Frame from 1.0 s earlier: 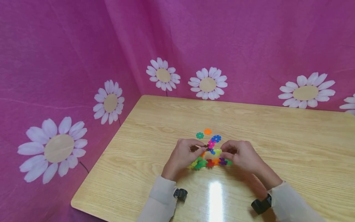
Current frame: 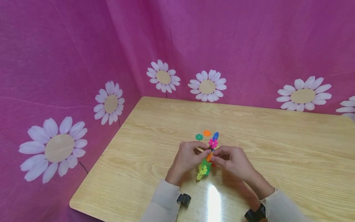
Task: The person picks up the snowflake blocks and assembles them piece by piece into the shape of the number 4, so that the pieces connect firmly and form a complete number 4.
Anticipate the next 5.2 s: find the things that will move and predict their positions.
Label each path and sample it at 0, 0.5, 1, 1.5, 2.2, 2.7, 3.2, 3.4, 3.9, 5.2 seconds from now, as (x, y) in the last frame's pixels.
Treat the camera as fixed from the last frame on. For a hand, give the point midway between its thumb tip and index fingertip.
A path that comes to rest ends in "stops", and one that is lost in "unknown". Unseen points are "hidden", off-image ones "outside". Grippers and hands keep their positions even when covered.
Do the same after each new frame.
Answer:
multicolored snowflake block assembly: (210, 156) (210, 157) (213, 159) (214, 163) (214, 162) (212, 161) (209, 161) (206, 159) (197, 157) (190, 157)
yellow snowflake block: hidden hidden hidden hidden (203, 154) (201, 157) (197, 157) (194, 157) (185, 157) (178, 156)
left hand: (211, 149) (212, 151) (209, 151) (208, 151) (210, 158) (210, 159) (206, 159) (203, 158) (195, 156) (188, 156)
right hand: (212, 156) (212, 156) (217, 159) (219, 160) (219, 159) (217, 157) (214, 155) (212, 148) (205, 135) (198, 137)

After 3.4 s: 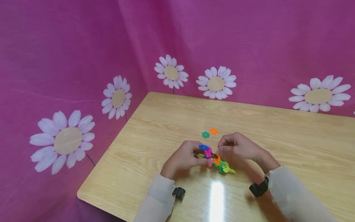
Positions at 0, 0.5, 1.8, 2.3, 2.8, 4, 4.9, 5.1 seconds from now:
multicolored snowflake block assembly: (213, 158) (204, 156) (197, 155) (200, 155) (204, 154) (210, 154) stops
teal green snowflake block: (206, 134) (206, 134) (205, 135) (210, 134) (219, 135) (218, 150) stops
yellow snowflake block: (200, 156) (191, 155) (184, 154) (187, 154) (191, 153) (198, 152) stops
left hand: (210, 157) (201, 155) (195, 154) (199, 153) (202, 153) (208, 153) stops
right hand: (220, 148) (213, 134) (205, 136) (211, 134) (218, 135) (218, 147) (215, 145) (215, 145)

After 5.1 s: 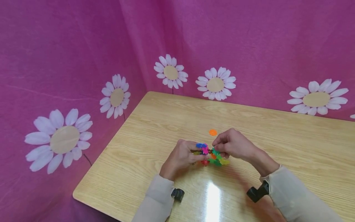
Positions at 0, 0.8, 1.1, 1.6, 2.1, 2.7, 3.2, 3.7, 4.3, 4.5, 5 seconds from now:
multicolored snowflake block assembly: (209, 155) (209, 154) (209, 154) (208, 153) (207, 152) (203, 152) (200, 152) (198, 152) (198, 152) (199, 152) (202, 151)
teal green snowflake block: (215, 151) (215, 151) (214, 151) (214, 149) (214, 148) (209, 147) (207, 147) (205, 147) (205, 148) (206, 148) (209, 147)
orange snowflake block: (213, 133) (213, 133) (213, 133) (213, 133) (213, 133) (213, 133) (212, 132) (211, 131) (215, 131) (217, 131) (221, 133)
yellow snowflake block: (196, 154) hidden hidden hidden (194, 151) (189, 151) (187, 152) (185, 152) (185, 153) (187, 152) (189, 151)
left hand: (209, 154) (208, 152) (208, 152) (208, 151) (206, 151) (202, 151) (199, 152) (196, 153) (197, 152) (198, 151) (200, 151)
right hand: (214, 147) (214, 145) (214, 145) (213, 144) (211, 140) (214, 130) (213, 129) (212, 131) (215, 131) (217, 131) (220, 133)

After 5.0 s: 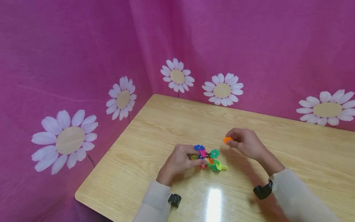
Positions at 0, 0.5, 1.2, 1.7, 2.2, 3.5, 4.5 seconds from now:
multicolored snowflake block assembly: (207, 158) (209, 158) (211, 159) (212, 159) (214, 158) stops
teal green snowflake block: (215, 154) (217, 153) (219, 154) (219, 154) (220, 154) stops
orange snowflake block: (228, 140) (228, 147) (228, 151) (228, 151) (230, 152) stops
yellow snowflake block: (194, 157) (196, 157) (198, 158) (199, 157) (201, 157) hidden (203, 155)
left hand: (205, 157) (209, 157) (210, 158) (212, 159) (214, 159) stops
right hand: (226, 139) (226, 146) (226, 151) stops

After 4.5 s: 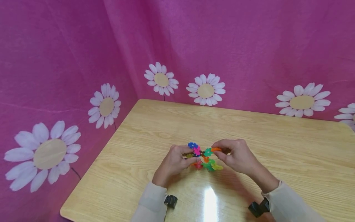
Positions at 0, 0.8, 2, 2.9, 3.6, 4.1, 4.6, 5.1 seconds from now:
multicolored snowflake block assembly: (202, 157) (204, 158) (212, 158) (221, 159) (223, 158) (218, 161) (216, 162) (213, 164)
teal green snowflake block: (208, 152) (211, 153) (223, 154) (234, 156) (238, 163) (233, 172) (232, 175) (232, 176)
orange snowflake block: (216, 149) (220, 150) (233, 153) (244, 157) (245, 168) (240, 176) (239, 179) (235, 185)
yellow snowflake block: (189, 155) (192, 156) (201, 156) (210, 153) (217, 147) (222, 152) (218, 152) (214, 153)
left hand: (201, 156) (194, 157) (198, 159) (202, 153) (206, 144) (211, 140) (209, 142) (212, 145)
right hand: (213, 150) (217, 151) (230, 153) (240, 156) (242, 165) (240, 172) (239, 174) (235, 179)

